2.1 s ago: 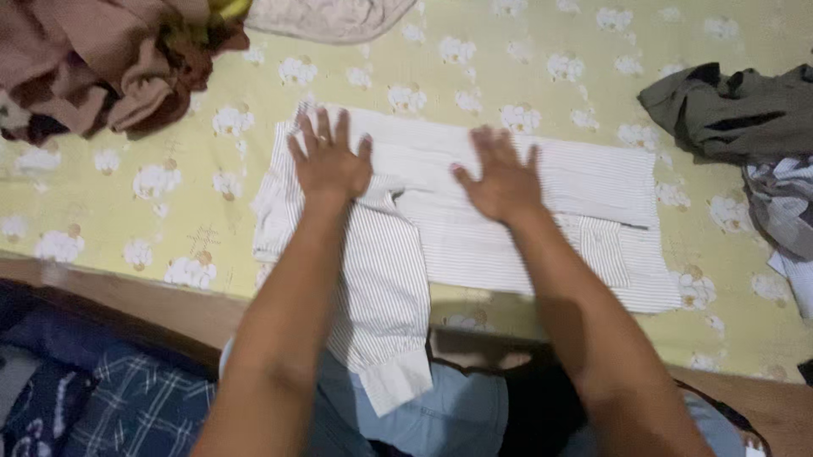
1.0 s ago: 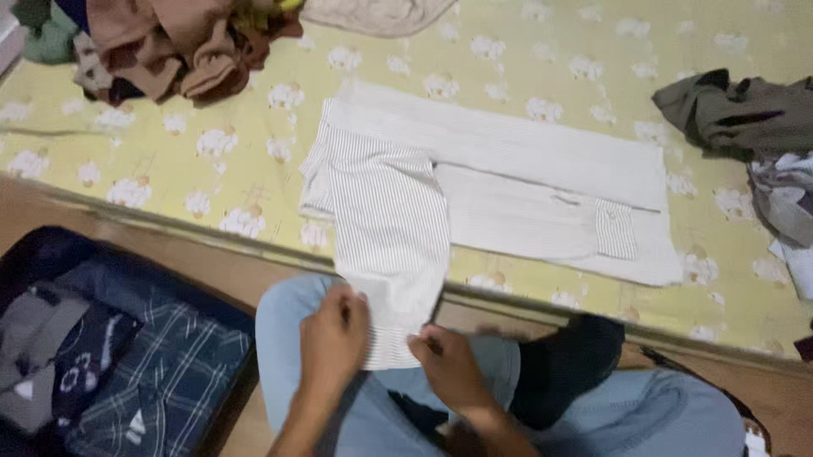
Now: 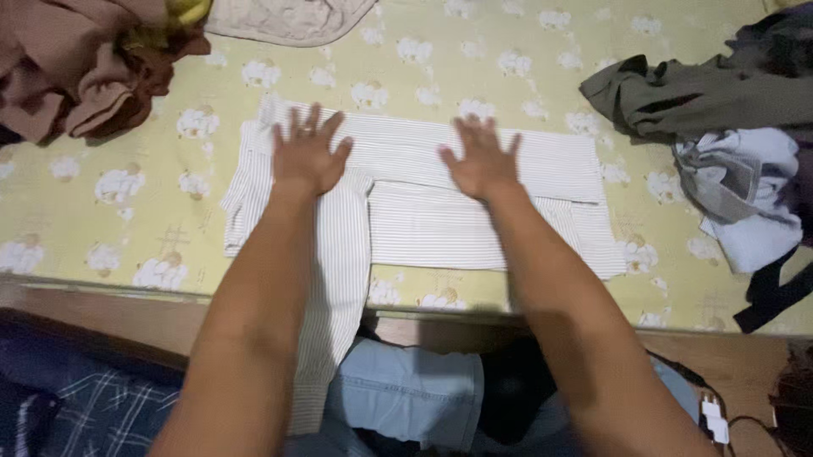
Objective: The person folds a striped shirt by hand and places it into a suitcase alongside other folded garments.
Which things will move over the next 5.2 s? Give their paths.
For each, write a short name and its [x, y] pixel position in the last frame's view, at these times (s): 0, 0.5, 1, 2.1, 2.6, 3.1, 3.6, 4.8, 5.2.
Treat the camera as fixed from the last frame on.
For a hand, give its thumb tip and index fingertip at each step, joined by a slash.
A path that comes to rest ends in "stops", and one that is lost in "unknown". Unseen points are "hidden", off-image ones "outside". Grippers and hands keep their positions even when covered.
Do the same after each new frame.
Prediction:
white striped shirt: [406, 203] [399, 195] [406, 200] [418, 217] [410, 189] [413, 183] [417, 183] [415, 190] [421, 189]
left hand: [349, 138]/[336, 108] [313, 132]/[282, 102] [254, 250]/[219, 247] [284, 249]/[273, 221] [295, 143]/[293, 145] [323, 107]/[318, 97] [343, 122]/[326, 91] [347, 139]/[327, 108] [344, 132]/[309, 107]
right hand: [442, 148]/[460, 118] [537, 139]/[551, 111] [522, 186]/[536, 159] [319, 216]/[323, 195] [513, 134]/[515, 142] [543, 162]/[566, 173] [558, 154]/[568, 159] [501, 173]/[532, 142] [503, 175]/[532, 144]

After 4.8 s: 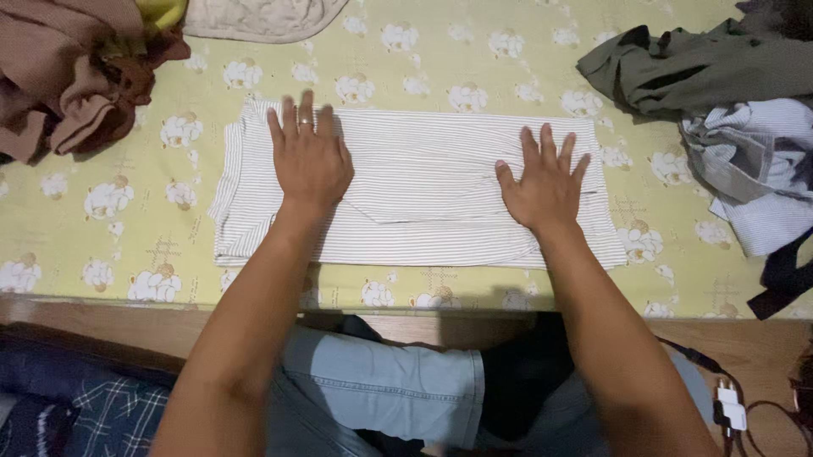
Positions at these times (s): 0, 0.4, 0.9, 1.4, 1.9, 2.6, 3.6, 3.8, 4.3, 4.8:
white striped shirt: [413, 188] [419, 187] [421, 190] [427, 202] [430, 201] [420, 195] [425, 194] [439, 195] [458, 193] [464, 194]
left hand: [338, 141]/[317, 109] [335, 133]/[299, 110] [334, 202]/[323, 166] [469, 241]/[460, 193] [562, 274]/[584, 209] [529, 147]/[522, 147] [546, 150]/[543, 142] [541, 145]/[538, 150] [590, 170]/[569, 165] [575, 198]/[600, 159]
right hand: [500, 166]/[532, 131] [502, 168]/[532, 133] [514, 169]/[540, 135] [559, 204]/[575, 172] [678, 231]/[691, 213] [667, 235]/[607, 219] [601, 170]/[595, 148] [613, 173]/[643, 149] [610, 161]/[603, 161] [611, 195]/[637, 168]

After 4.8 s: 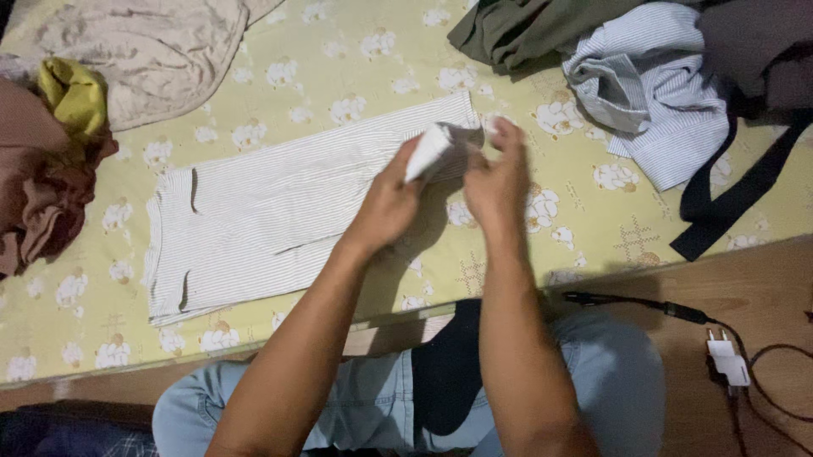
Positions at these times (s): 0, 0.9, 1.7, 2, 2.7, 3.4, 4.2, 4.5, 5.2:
white striped shirt: [315, 206] [311, 204] [315, 206] [312, 211] [253, 211] [255, 215] [244, 228] [253, 220] [245, 223]
left hand: [415, 178]/[430, 132] [448, 164]/[434, 136] [462, 222]/[443, 162] [393, 183]/[382, 150] [269, 156]/[300, 126] [292, 172]/[301, 172] [276, 198]/[258, 164] [319, 199]/[311, 174] [312, 161]/[327, 129]
right hand: [478, 159]/[496, 122] [475, 151]/[459, 143] [447, 114]/[430, 104] [449, 106]/[433, 91] [283, 137]/[298, 107] [287, 170]/[291, 139] [326, 187]/[338, 154] [332, 196]/[335, 158] [310, 217]/[331, 170]

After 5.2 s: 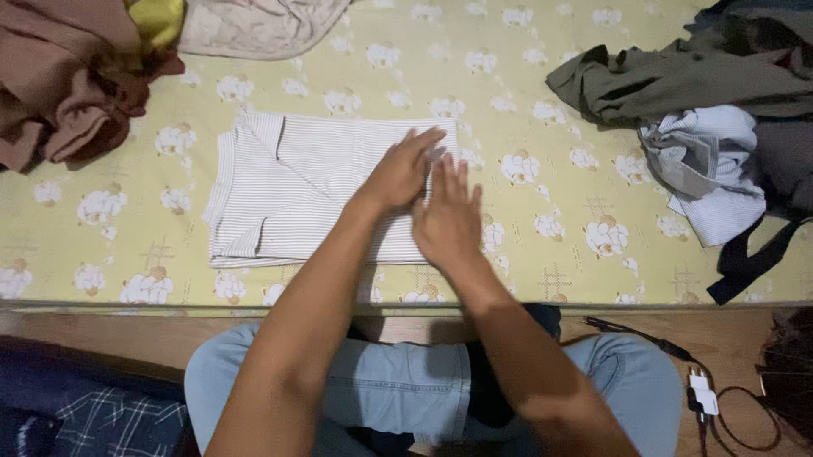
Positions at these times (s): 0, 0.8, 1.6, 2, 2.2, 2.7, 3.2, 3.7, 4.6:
white striped shirt: [333, 190] [340, 183] [338, 189] [337, 196] [339, 196] [342, 195] [350, 194] [420, 209] [408, 212]
left hand: [429, 151]/[443, 127] [391, 104]/[379, 82] [356, 185]/[346, 156] [401, 203]/[378, 161] [477, 225]/[436, 180] [475, 188]/[438, 155] [464, 199]/[421, 159] [546, 192]/[502, 164] [353, 195]/[341, 161]
right hand: [411, 203]/[440, 164] [402, 285]/[431, 237] [424, 171]/[431, 147] [516, 164]/[506, 152] [548, 174]/[513, 161] [550, 182]/[509, 170] [541, 188]/[509, 179] [565, 202]/[558, 182] [526, 201]/[528, 198]

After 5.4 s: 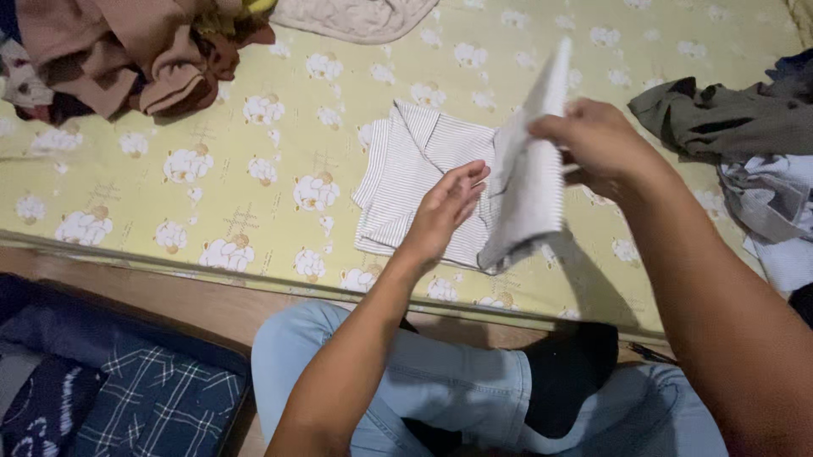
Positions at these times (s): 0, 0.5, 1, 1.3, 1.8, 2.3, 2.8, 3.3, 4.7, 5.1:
white striped shirt: [464, 188] [410, 179] [418, 181] [417, 181] [427, 183] [434, 185] [442, 190] [437, 186] [506, 220] [509, 212]
left hand: [466, 179]/[483, 163] [385, 183]/[395, 163] [367, 194]/[352, 155] [437, 198]/[415, 162] [449, 216]/[423, 176] [476, 298]/[495, 252] [505, 221]/[482, 169] [480, 171]/[469, 162] [499, 244]/[462, 204] [502, 257]/[467, 212]
right hand: [533, 127]/[544, 128] [426, 138]/[434, 124] [433, 160]/[446, 130] [435, 155]/[444, 127] [433, 160]/[449, 129] [531, 181]/[546, 150] [554, 201]/[567, 174] [556, 205]/[568, 181] [471, 181]/[481, 149] [538, 169]/[550, 143]

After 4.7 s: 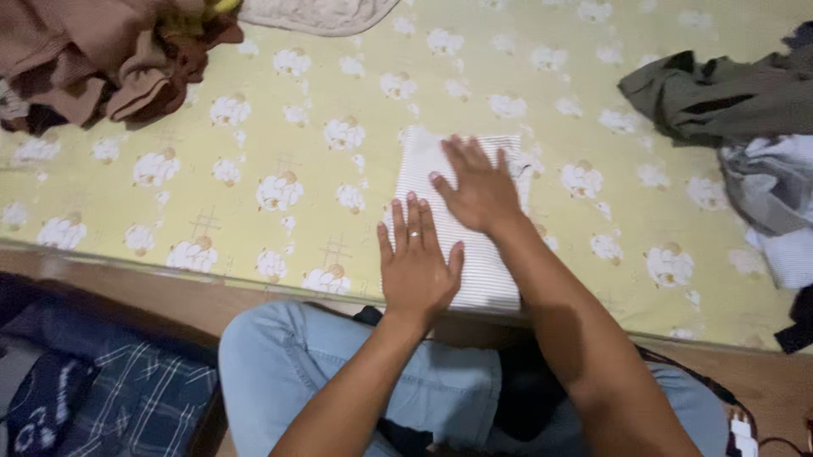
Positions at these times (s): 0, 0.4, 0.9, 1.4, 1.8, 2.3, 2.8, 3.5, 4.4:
white striped shirt: [460, 218] [463, 210] [486, 218] [486, 218] [486, 218] [474, 213] [484, 214] [476, 218] [452, 202]
left hand: [458, 242]/[419, 202] [461, 256]/[424, 211] [460, 282]/[447, 236] [467, 274]/[460, 242] [475, 257]/[464, 226] [470, 209]/[465, 173] [472, 215]/[466, 175] [490, 186]/[489, 153] [423, 192]/[395, 193]
right hand: [432, 177]/[446, 142] [506, 160]/[522, 131] [779, 363]/[803, 372] outside outside [471, 234]/[495, 196] [512, 242]/[531, 201] [449, 270]/[484, 228] [487, 320]/[519, 307]

